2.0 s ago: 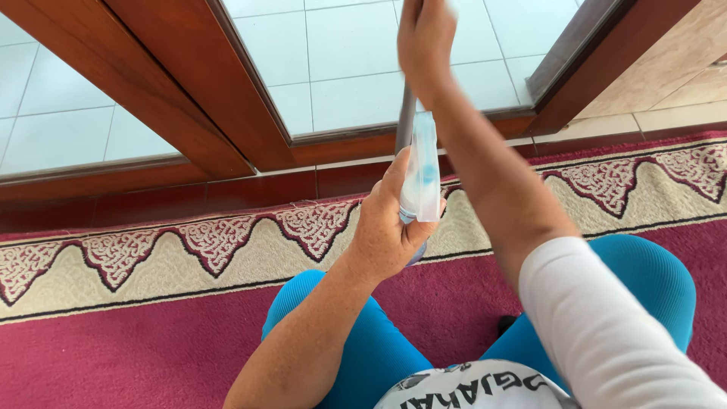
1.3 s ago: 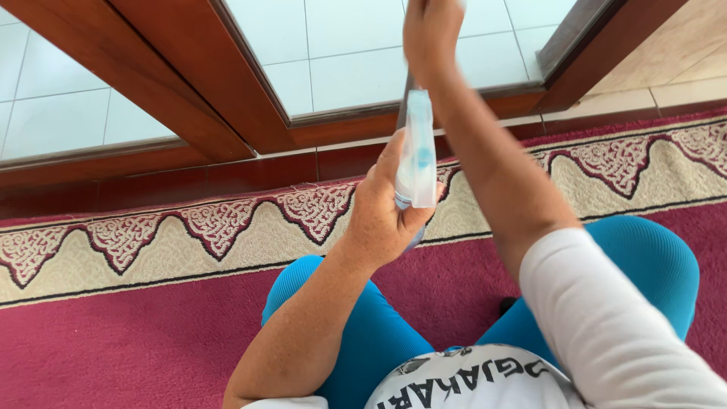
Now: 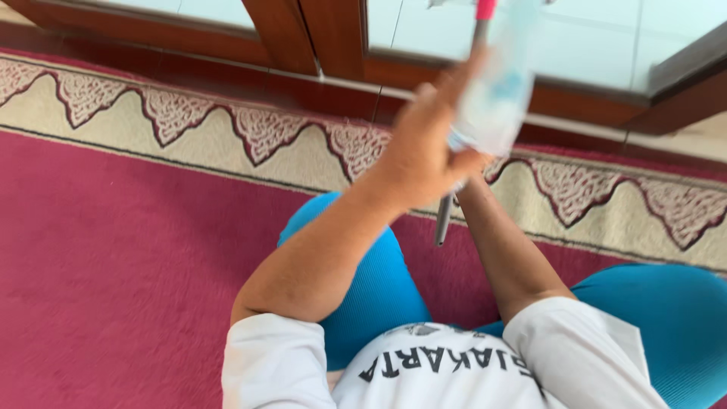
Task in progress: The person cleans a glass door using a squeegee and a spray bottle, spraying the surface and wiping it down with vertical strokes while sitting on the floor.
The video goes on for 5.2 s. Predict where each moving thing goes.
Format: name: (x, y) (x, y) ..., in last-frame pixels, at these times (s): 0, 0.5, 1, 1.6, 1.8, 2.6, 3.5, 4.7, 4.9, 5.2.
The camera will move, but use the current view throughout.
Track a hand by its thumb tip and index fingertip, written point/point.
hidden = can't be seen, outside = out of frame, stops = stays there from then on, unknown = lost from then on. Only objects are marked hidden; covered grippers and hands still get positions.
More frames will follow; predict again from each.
clear spray bottle with blue liquid: (491, 108) (165, 176) (222, 232) (255, 277) (255, 277) (311, 284) outside outside hidden hidden
pink squeegee with gray handle and yellow sponge: (480, 36) (316, 120) (334, 182) (342, 226) (355, 225) (394, 289) (370, 301) (312, 192) (313, 184) (343, 178)
left hand: (491, 145)/(475, 52) (179, 159)/(157, 145) (252, 233)/(176, 225) (313, 331)/(260, 355) (316, 322)/(261, 342) (319, 281)/(292, 269) (242, 387)/(213, 386) outside unknown
right hand: (438, 85)/(467, 59) (359, 164)/(363, 143) (379, 209)/(374, 186) (380, 252)/(370, 224) (388, 255)/(380, 226) (434, 304)/(434, 288) (439, 286)/(427, 265) (349, 245)/(361, 229) (329, 247)/(350, 225) (347, 246)/(363, 237)

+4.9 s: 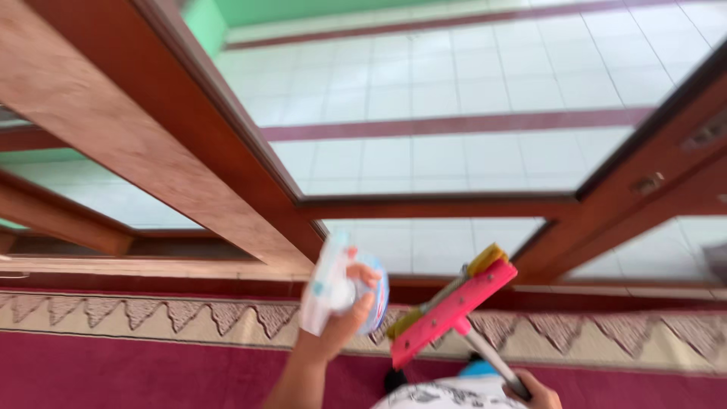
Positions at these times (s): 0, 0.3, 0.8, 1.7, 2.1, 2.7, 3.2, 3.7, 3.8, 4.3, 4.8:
clear spray bottle with blue liquid: (346, 293) (408, 293) (571, 364) (392, 303) (382, 297) (383, 296) (397, 312) (388, 289) (362, 191) (483, 74) (410, 204)
pink squeegee with gray handle and yellow sponge: (474, 339) (491, 332) (506, 293) (375, 234) (350, 246) (354, 248) (384, 267) (458, 234) (531, 230) (529, 258) (547, 265)
left hand: (370, 293)/(353, 249) (436, 331)/(439, 246) outside/(557, 342) (400, 326)/(409, 287) (394, 319)/(398, 283) (397, 314)/(399, 276) (411, 328)/(420, 290) (411, 303)/(410, 261) (396, 200)/(389, 171) (531, 35)/(519, 14) unknown
right hand: (498, 381)/(506, 363) (509, 380)/(516, 372) (514, 377)/(520, 373) (418, 304)/(423, 271) outside outside (449, 329)/(453, 281) (461, 337)/(478, 311) (490, 334)/(510, 314) (500, 341)/(513, 325) (504, 344)/(518, 326)

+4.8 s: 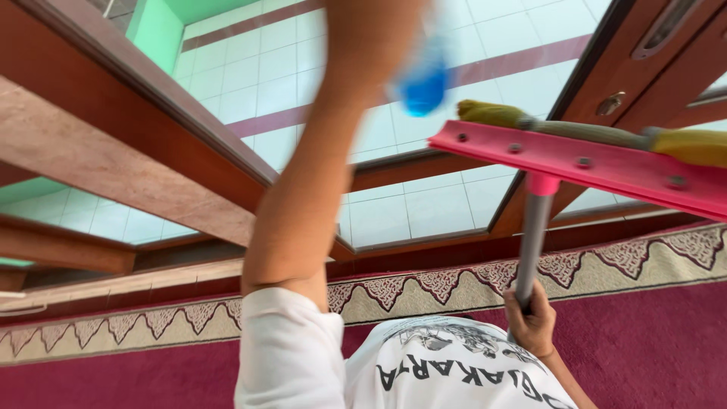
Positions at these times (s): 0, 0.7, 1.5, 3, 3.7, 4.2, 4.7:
clear spray bottle with blue liquid: (391, 190) (357, 291) (374, 308) (379, 299) (389, 300) (383, 304) (401, 294)
pink squeegee with gray handle and yellow sponge: (537, 211) (543, 94) (563, 46) (569, 77) (567, 77) (499, 48) (565, 35)
right hand: (507, 295)/(518, 275) (509, 219)/(537, 194) (512, 169)/(546, 144) (512, 188)/(539, 166) (504, 185)/(530, 160) (479, 154)/(499, 126) (516, 114)/(541, 84)

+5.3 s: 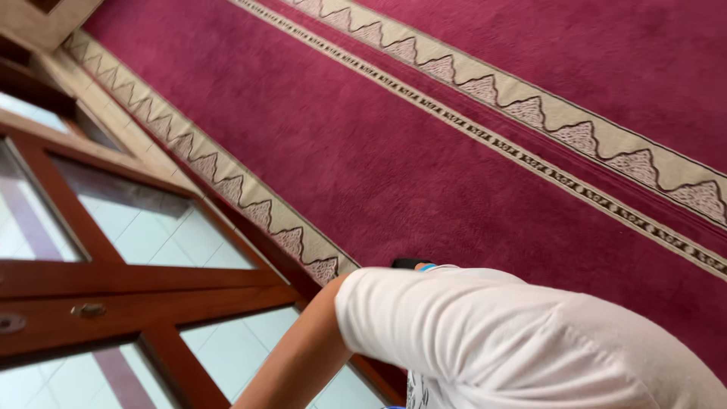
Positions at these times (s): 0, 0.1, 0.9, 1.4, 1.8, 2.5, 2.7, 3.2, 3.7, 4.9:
pink squeegee with gray handle and yellow sponge: (15, 401) (7, 408) outside outside outside outside outside outside (19, 373) (122, 302)

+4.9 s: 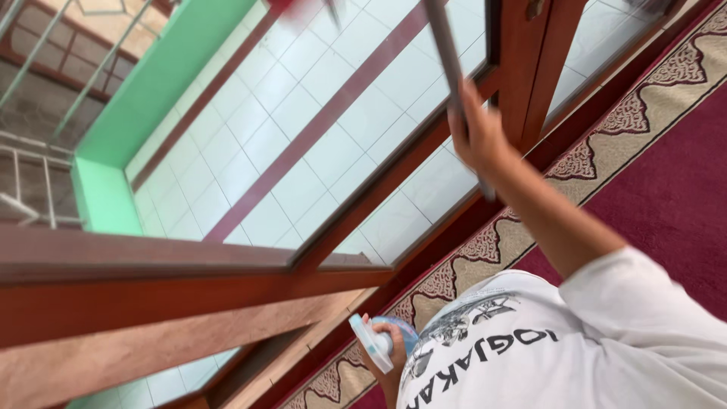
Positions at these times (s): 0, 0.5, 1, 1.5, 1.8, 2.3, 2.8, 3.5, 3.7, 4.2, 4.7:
clear spray bottle with blue liquid: (382, 342) (387, 339) (380, 338) (379, 333) (379, 333) (399, 327) (410, 327) (410, 338) (410, 335) (418, 339) (416, 345)
pink squeegee with gray handle and yellow sponge: (440, 32) (445, 107) (407, 89) (389, 20) (414, 92) (387, 6) (407, 4) (382, 42) (386, 139) (398, 121) (379, 57)
left hand: (394, 328)/(380, 325) (399, 328)/(373, 315) (395, 326)/(365, 313) (397, 320)/(366, 306) (395, 321)/(365, 306) (414, 316)/(391, 302) (423, 316)/(400, 302) (422, 326)/(398, 313) (423, 325)/(399, 311) (430, 327)/(406, 314) (428, 332)/(402, 318)
right hand: (451, 109)/(462, 76) (381, 12)/outside (439, 154)/(441, 130) (410, 88)/(416, 53) (429, 152)/(434, 130) (401, 86)/(402, 52) (411, 64)/(419, 19) (399, 135)/(404, 102) (349, 41)/outside (420, 183)/(416, 165) (380, 100)/(385, 55)

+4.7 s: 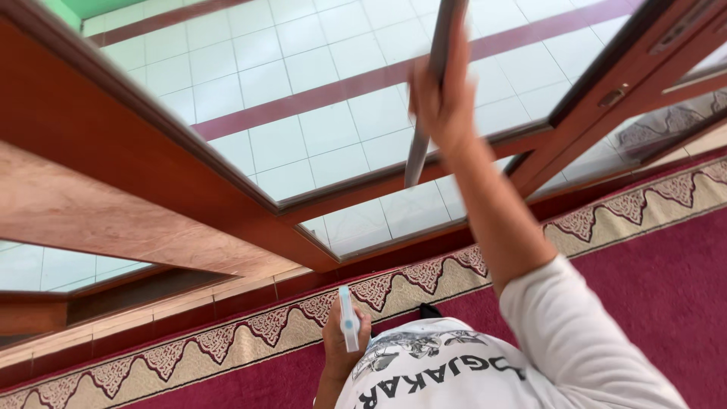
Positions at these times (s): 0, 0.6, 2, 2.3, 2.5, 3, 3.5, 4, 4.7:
clear spray bottle with blue liquid: (350, 323) (333, 326) (327, 312) (325, 313) (320, 313) (321, 304) (325, 303) (350, 247) (348, 215)
pink squeegee with gray handle and yellow sponge: (446, 32) (356, 125) (407, 94) (420, 92) (451, 138) (475, 174) (487, 145) (462, 163) (437, 158)
left hand: (366, 315)/(348, 293) (348, 320)/(337, 310) (344, 308)/(331, 287) (343, 307)/(325, 285) (337, 306)/(318, 287) (337, 298)/(323, 283) (339, 297)/(320, 277) (371, 247)/(350, 224) (370, 209)/(345, 190)
right hand: (426, 74)/(455, 29) (356, 55)/(374, 2) (403, 117)/(419, 89) (416, 95)/(413, 100) (438, 198)/(453, 177) (488, 108)/(482, 120) (467, 191)/(488, 172) (447, 210)/(461, 196) (427, 182)/(439, 168)

